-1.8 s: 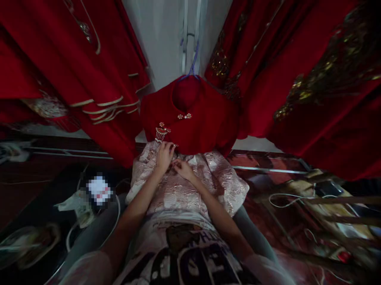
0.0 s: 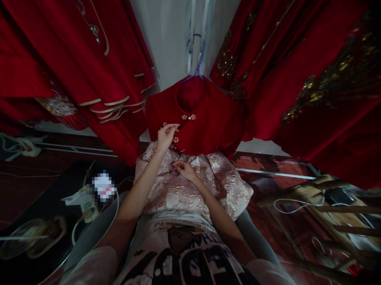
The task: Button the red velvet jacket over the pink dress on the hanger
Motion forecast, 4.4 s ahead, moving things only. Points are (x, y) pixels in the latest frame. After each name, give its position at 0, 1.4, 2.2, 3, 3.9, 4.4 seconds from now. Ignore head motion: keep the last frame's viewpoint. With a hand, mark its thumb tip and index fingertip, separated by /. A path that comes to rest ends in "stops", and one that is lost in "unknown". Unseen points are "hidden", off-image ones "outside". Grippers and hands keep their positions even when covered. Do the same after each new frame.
red velvet jacket: (194, 124) (194, 117) (193, 99) (192, 102) (230, 153) (152, 140)
pink brocade dress: (190, 185) (190, 185) (190, 185) (188, 170) (187, 172) (187, 173)
left hand: (175, 125)/(177, 125) (185, 121)/(183, 122) (179, 124)/(166, 112) (157, 104)/(149, 98) (154, 126)/(155, 128) (141, 110)/(139, 103)
right hand: (177, 168)/(173, 166) (187, 113)/(187, 107) (214, 115)/(227, 107) (229, 97)/(229, 103) (241, 116)/(223, 121) (235, 117)/(234, 121)

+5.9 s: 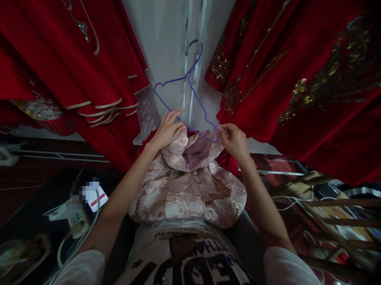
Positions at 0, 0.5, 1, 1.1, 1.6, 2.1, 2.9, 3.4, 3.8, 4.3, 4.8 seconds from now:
purple hanger: (186, 91) (196, 89) (193, 87) (193, 86) (194, 93) (193, 96) (194, 96) (195, 95) stops
left hand: (185, 129)/(184, 130) (208, 128)/(205, 127) (211, 132)/(207, 131) (211, 132)/(208, 131) (189, 130)/(187, 132) (188, 132)/(187, 133) (187, 132)/(186, 134) (191, 131)/(190, 134) (139, 119)/(143, 122) (138, 114)/(141, 117) (140, 109)/(143, 111)
right hand: (219, 129)/(217, 129) (242, 132)/(240, 133) (228, 115)/(227, 116) (224, 115)/(223, 116) (222, 110)/(222, 111) (242, 122)/(241, 122) (246, 121)/(246, 122) (225, 103)/(224, 103) (227, 102)/(226, 104) stops

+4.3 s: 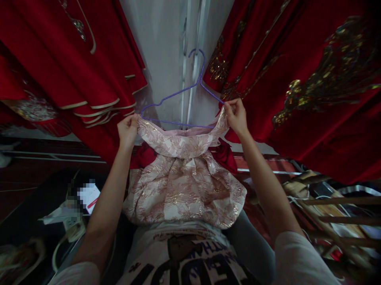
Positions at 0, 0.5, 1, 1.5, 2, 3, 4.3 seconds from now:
red velvet jacket: (144, 155) (144, 155) (144, 155) (144, 155) (134, 131) (176, 115) (185, 113)
left hand: (136, 115)/(139, 117) (138, 110)/(141, 111) (152, 105)/(155, 103) (154, 148)/(153, 140) (130, 101)/(133, 108) (170, 108)/(167, 111) (174, 108)/(171, 111)
right hand: (227, 103)/(226, 104) (227, 103)/(226, 102) (225, 102)/(225, 104) (225, 102)/(226, 105) (224, 100)/(225, 106) (211, 110)/(212, 113) (227, 102)/(238, 102)

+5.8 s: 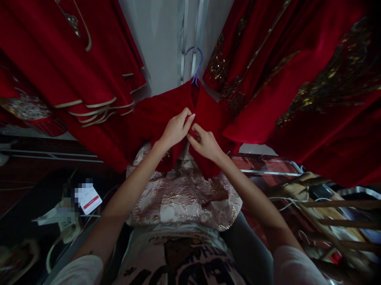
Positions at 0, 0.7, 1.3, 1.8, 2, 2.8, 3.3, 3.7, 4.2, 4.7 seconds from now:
left hand: (195, 118)/(191, 119) (187, 133)/(182, 123) (184, 131)/(182, 129) (186, 133)/(184, 131) (183, 132)/(180, 130) (182, 134)/(182, 132) (186, 135)/(186, 134) (185, 135)/(185, 134) (187, 134)/(187, 135) (187, 127)/(191, 129)
right hand: (189, 136)/(191, 137) (187, 133)/(192, 126) (184, 136)/(190, 128) (186, 135)/(191, 128) (186, 135)/(191, 130) (189, 134)/(187, 129) (190, 130)/(186, 127) (189, 131)/(185, 124) (188, 132)/(188, 127) (194, 150)/(198, 129)

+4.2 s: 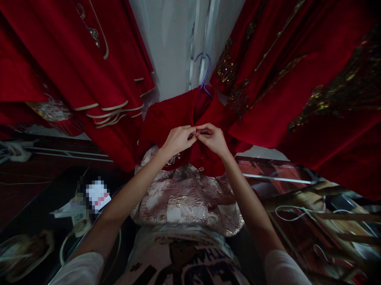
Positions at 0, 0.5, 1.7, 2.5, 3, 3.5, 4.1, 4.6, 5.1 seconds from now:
left hand: (195, 136)/(195, 138) (194, 130)/(198, 132) (178, 137)/(177, 133) (179, 139)/(178, 135) (179, 140)/(180, 135) (180, 142)/(179, 139) (171, 144)/(172, 140) (180, 164)/(183, 155) (183, 158)/(183, 157)
right hand: (196, 135)/(196, 129) (201, 153)/(205, 131) (188, 137)/(187, 133) (183, 137)/(180, 136) (184, 138)/(180, 137) (182, 138)/(179, 137) (190, 144)/(186, 141) (197, 162)/(195, 154) (195, 165)/(194, 159)

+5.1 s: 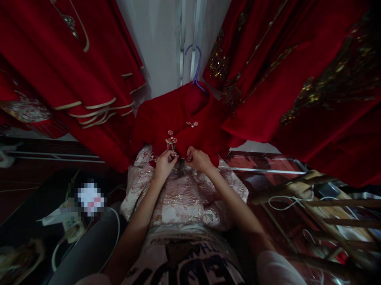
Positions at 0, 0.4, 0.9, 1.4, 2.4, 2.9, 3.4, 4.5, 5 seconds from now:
left hand: (177, 157)/(177, 156) (174, 157)/(174, 156) (174, 156)/(174, 154) (177, 159)/(176, 155) (176, 158)/(175, 155) (168, 156)/(165, 150) (174, 159)/(175, 155) (176, 159)/(176, 158) (175, 149)/(174, 146)
right hand: (190, 163)/(188, 156) (181, 160)/(182, 155) (177, 156)/(178, 153) (179, 158)/(178, 154) (178, 155)/(177, 153) (186, 148)/(189, 144) (189, 152)/(188, 150) (179, 158)/(179, 156) (182, 162)/(181, 159)

